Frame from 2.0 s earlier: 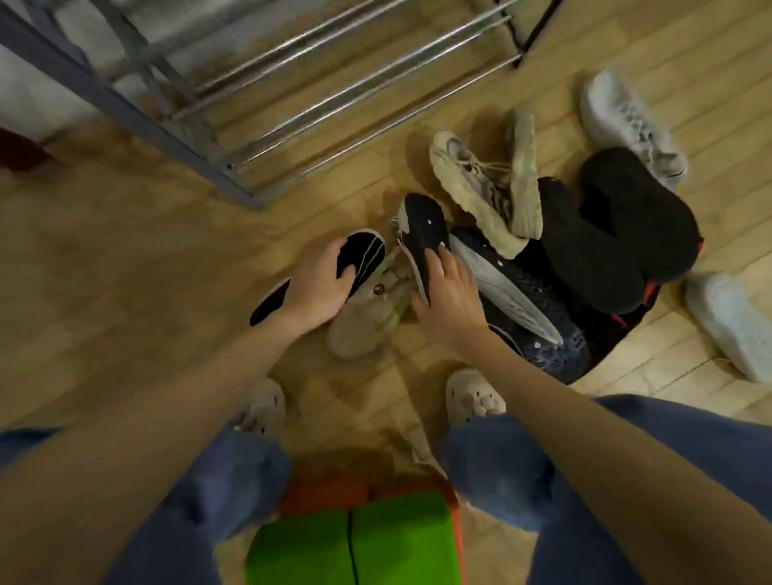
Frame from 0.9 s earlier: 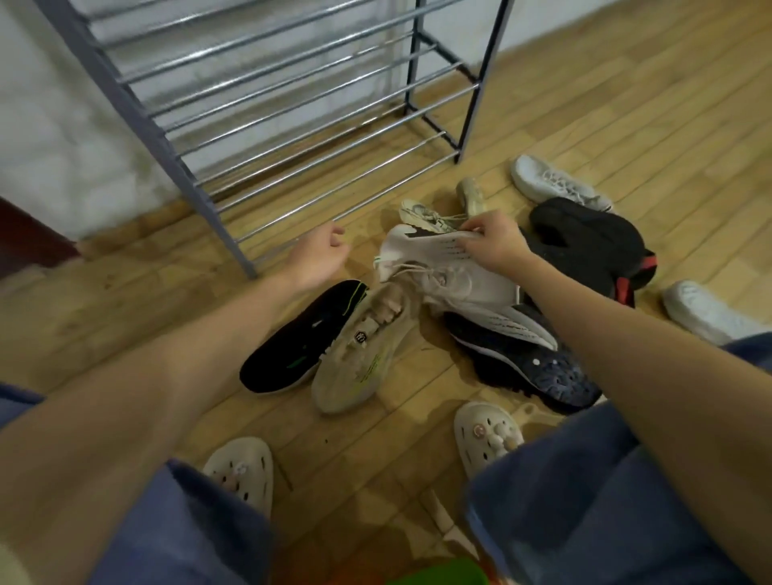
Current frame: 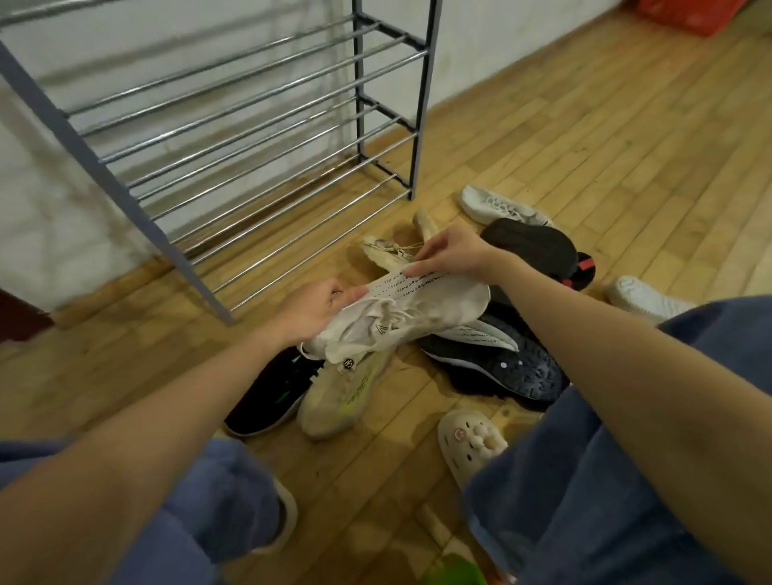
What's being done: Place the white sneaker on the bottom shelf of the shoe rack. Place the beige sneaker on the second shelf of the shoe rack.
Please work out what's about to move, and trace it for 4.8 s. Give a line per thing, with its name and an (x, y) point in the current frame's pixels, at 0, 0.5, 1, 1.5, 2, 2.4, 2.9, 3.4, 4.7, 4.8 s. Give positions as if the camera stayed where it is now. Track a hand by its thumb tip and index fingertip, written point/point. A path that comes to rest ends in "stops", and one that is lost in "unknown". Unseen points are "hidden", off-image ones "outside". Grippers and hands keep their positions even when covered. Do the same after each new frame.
white knit sneaker: (398, 314) (330, 303) (294, 276) (285, 273) (291, 306) (251, 276) (239, 266) stops
white knit sneaker: (480, 334) (443, 320) (397, 272) (352, 245) (331, 264) (307, 239) (275, 235) stops
cream and mauve lettered sneaker: (386, 253) (386, 253) (386, 253) (386, 253) (386, 253) (386, 253) (386, 253) (386, 253) (386, 253) (392, 273)
left hand: (370, 288)/(352, 308) (303, 281)/(290, 322) (261, 264)/(275, 293) (267, 296)/(265, 303) (269, 338)/(271, 348) (245, 296)/(249, 306) (228, 273)/(235, 288) (264, 295)/(264, 303) (365, 264)/(360, 265) (363, 267)/(361, 274)
right hand: (402, 270)/(414, 269) (484, 345)/(482, 312) (432, 253)/(436, 263) (376, 267)/(371, 264) (351, 282)/(350, 271) (326, 261)/(327, 252) (287, 248)/(292, 250) (335, 265)/(338, 268) (418, 264)/(439, 224) (424, 265)/(446, 230)

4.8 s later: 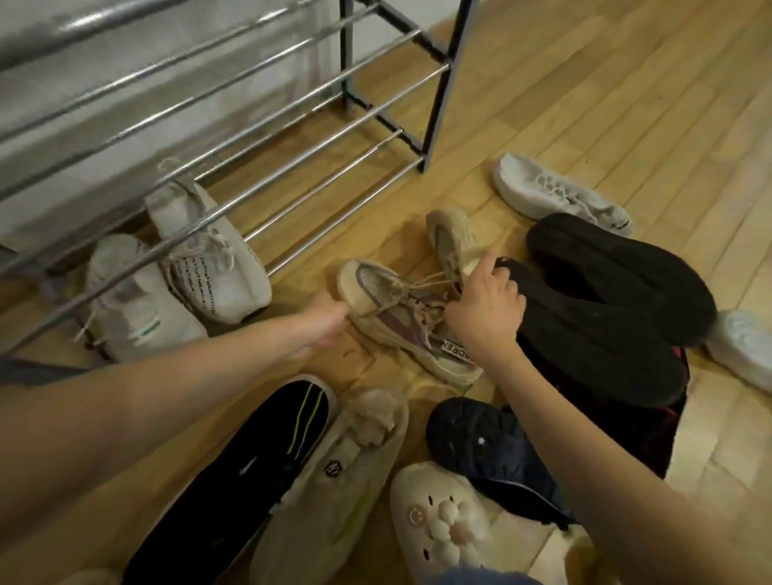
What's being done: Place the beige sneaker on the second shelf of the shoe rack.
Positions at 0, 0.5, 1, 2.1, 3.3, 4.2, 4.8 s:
cream and mauve lettered sneaker: (404, 320) (414, 311) (339, 261) (299, 206) (321, 199) stops
cream and mauve lettered sneaker: (456, 251) (466, 267) (413, 263) (383, 149) stops
beige sneaker with lime stripe: (332, 485) (332, 485) (332, 485) (332, 485) (336, 492) (418, 414) (440, 355)
black sneaker with green lines: (233, 482) (233, 482) (233, 482) (233, 482) (232, 488) (227, 498) (227, 498)
left hand: (355, 300)/(350, 307) (363, 283)/(352, 284) (316, 251)/(317, 239) (324, 238)/(312, 244) (282, 440)/(262, 393) (347, 401)/(341, 413) (448, 383)/(425, 355)
right hand: (456, 303)/(494, 246) (483, 265)/(494, 251) (434, 267)/(439, 256) (389, 208)/(404, 157) (356, 401)/(363, 360) (526, 357)/(530, 340) (550, 462)/(539, 457)

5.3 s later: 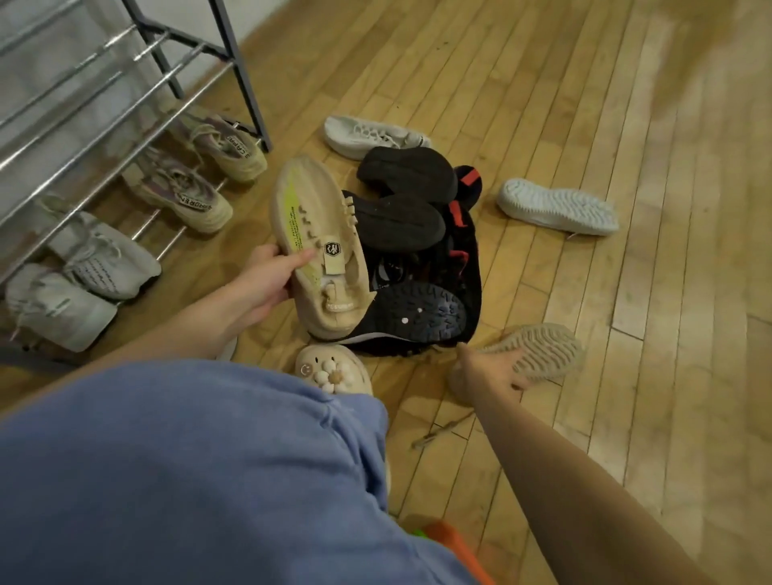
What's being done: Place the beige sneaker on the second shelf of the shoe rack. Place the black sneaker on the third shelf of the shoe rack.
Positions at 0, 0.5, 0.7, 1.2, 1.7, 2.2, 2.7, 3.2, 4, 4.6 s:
beige sneaker with lime stripe: (321, 247) (186, 185) (67, 206) (0, 275) outside outside stops
beige sneaker with lime stripe: (525, 359) (337, 182) (191, 164) (48, 192) (2, 170) (27, 181) stops
black sneaker with green lines: (164, 407) (164, 407) (164, 407) (164, 407) (164, 407) (164, 407) (168, 402) (186, 383) (177, 368) (169, 351)
black sneaker with green lines: (404, 315) (404, 315) (404, 315) (404, 315) (404, 315) (404, 315) (381, 317) (367, 301) (292, 263) (278, 256)
left hand: (316, 253)/(310, 247) (179, 186)/(174, 183) (45, 195)/(52, 194) outside outside outside (208, 372)/(170, 342) (220, 371)/(192, 325) (184, 387)/(139, 362) (183, 362)/(186, 367)
right hand: (459, 341)/(525, 352) (363, 195)/(347, 185) (266, 169)/(229, 175) (100, 177)/(69, 184) (37, 147)/(10, 166) (117, 218)/(105, 225) (343, 325)/(319, 293) (320, 315)/(282, 240) (286, 288)/(316, 209) (256, 263)/(287, 215)

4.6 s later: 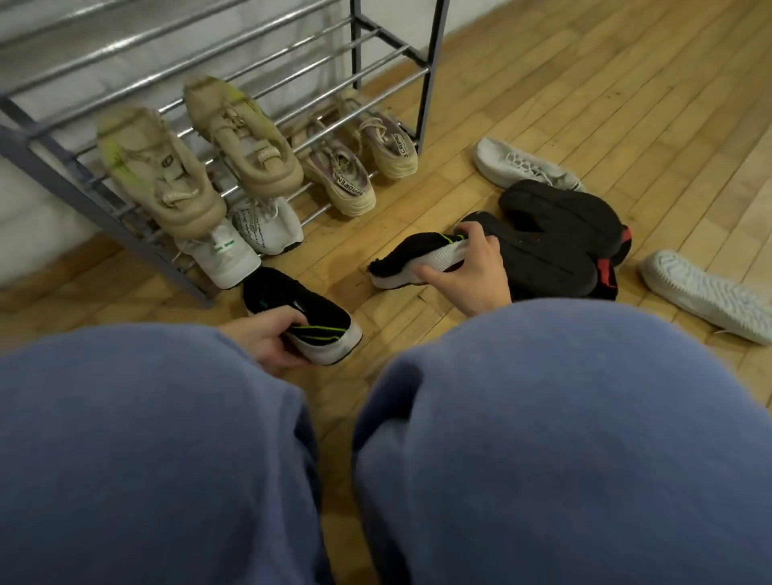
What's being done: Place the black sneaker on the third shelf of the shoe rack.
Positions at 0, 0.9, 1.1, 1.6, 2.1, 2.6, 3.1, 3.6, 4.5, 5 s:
black sneaker with green lines: (302, 315) (379, 144) (354, 101) (327, 71) (325, 89) stops
black sneaker with green lines: (425, 259) (487, 45) (444, 14) (377, 43) (385, 62) stops
black sneaker with 750 print: (543, 263) (543, 263) (543, 263) (543, 263) (543, 263) (520, 259) (487, 233) (475, 241) (443, 198) (404, 196)
black sneaker with 750 print: (562, 217) (562, 217) (562, 217) (562, 217) (562, 217) (562, 217) (562, 217) (562, 217) (536, 199) (492, 174)
left hand: (312, 330)/(315, 336) (372, 164)/(375, 160) (342, 103)/(336, 105) (312, 70)/(311, 76) (354, 100)/(334, 70) (436, 213)/(444, 193) (474, 218)/(468, 195) (449, 201)/(443, 228) (419, 181)/(432, 200) (379, 179)/(388, 202)
right hand: (416, 262)/(455, 224) (485, 34)/(541, 11) (438, 11)/outside (385, 59)/(416, 61) (399, 96)/(428, 76) (501, 227)/(517, 202) (499, 234)/(499, 216) (535, 184)/(508, 207) (552, 242)/(549, 194) (517, 147)/(521, 154)

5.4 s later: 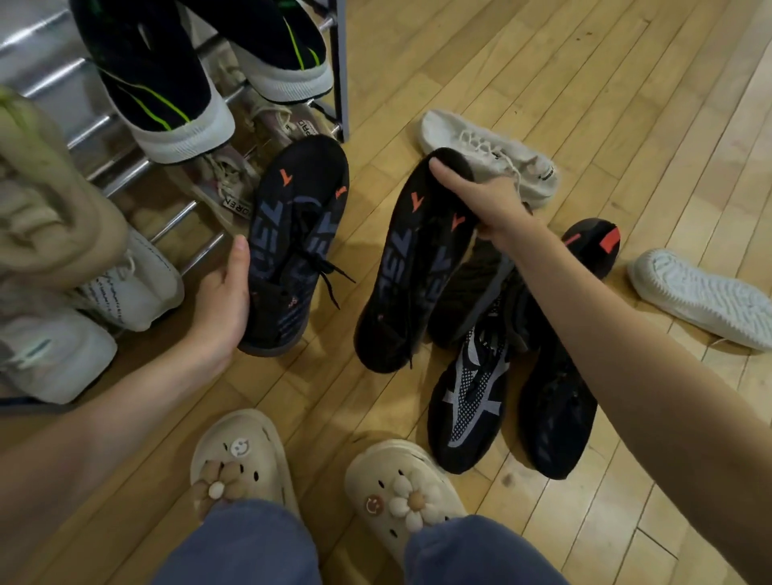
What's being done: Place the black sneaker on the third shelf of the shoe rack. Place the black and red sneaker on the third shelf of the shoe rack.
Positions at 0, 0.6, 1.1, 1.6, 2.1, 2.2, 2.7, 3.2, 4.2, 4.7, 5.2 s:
black sneaker with 750 print: (294, 245) (282, 268) (82, 264) hidden outside outside outside stops
black sneaker with 750 print: (414, 259) (394, 258) (371, 203) hidden outside outside outside stops
black sneaker with red tabs: (558, 398) (558, 398) (558, 398) (558, 398) (558, 398) (558, 398) (558, 398) (558, 398) (604, 389) (593, 394) (456, 327)
left hand: (242, 235)/(267, 254) (228, 253)/(257, 283) outside/(18, 355) unknown
right hand: (428, 165)/(449, 192) (353, 323)/(405, 260) (311, 252)/(401, 166) unknown

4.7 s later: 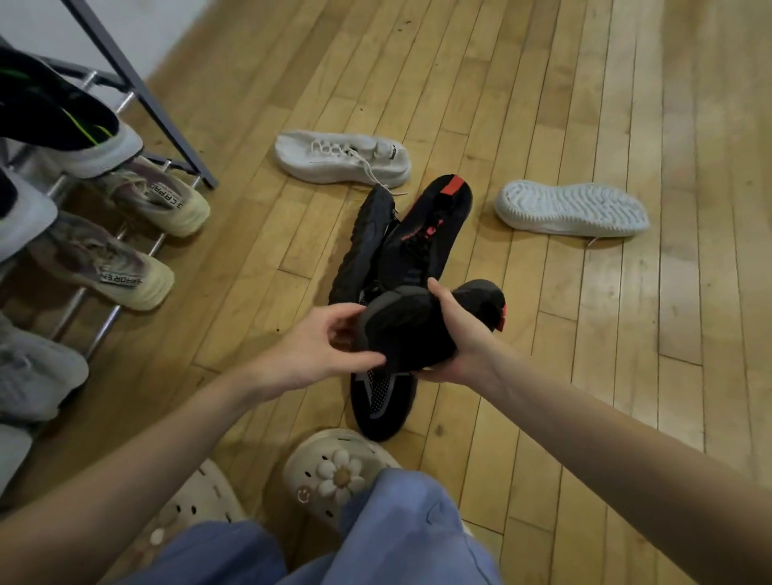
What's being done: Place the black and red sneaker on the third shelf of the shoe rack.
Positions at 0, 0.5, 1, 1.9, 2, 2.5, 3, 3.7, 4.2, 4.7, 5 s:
black sneaker with red tabs: (428, 323) (255, 311) (239, 329) (240, 334) (241, 333) (211, 334) outside outside outside outside outside
black sneaker with red tabs: (422, 235) (422, 235) (418, 236) (357, 289) (356, 289) (360, 283) (242, 167) outside outside outside outside
left hand: (386, 362)/(391, 320) (178, 234)/(195, 242) (232, 250)/(226, 240) (287, 381)/(251, 375) (288, 379)/(258, 373) (229, 360)/(209, 353) outside outside outside outside (142, 227)/(152, 221)
right hand: (417, 284)/(420, 324) (424, 276)/(439, 238) (415, 293)/(368, 252) (324, 318)/(346, 218) (359, 340)/(387, 242) (391, 356)/(424, 298) (220, 203)/(297, 209) outside outside (123, 98)/(148, 29) (324, 232)/(327, 200)

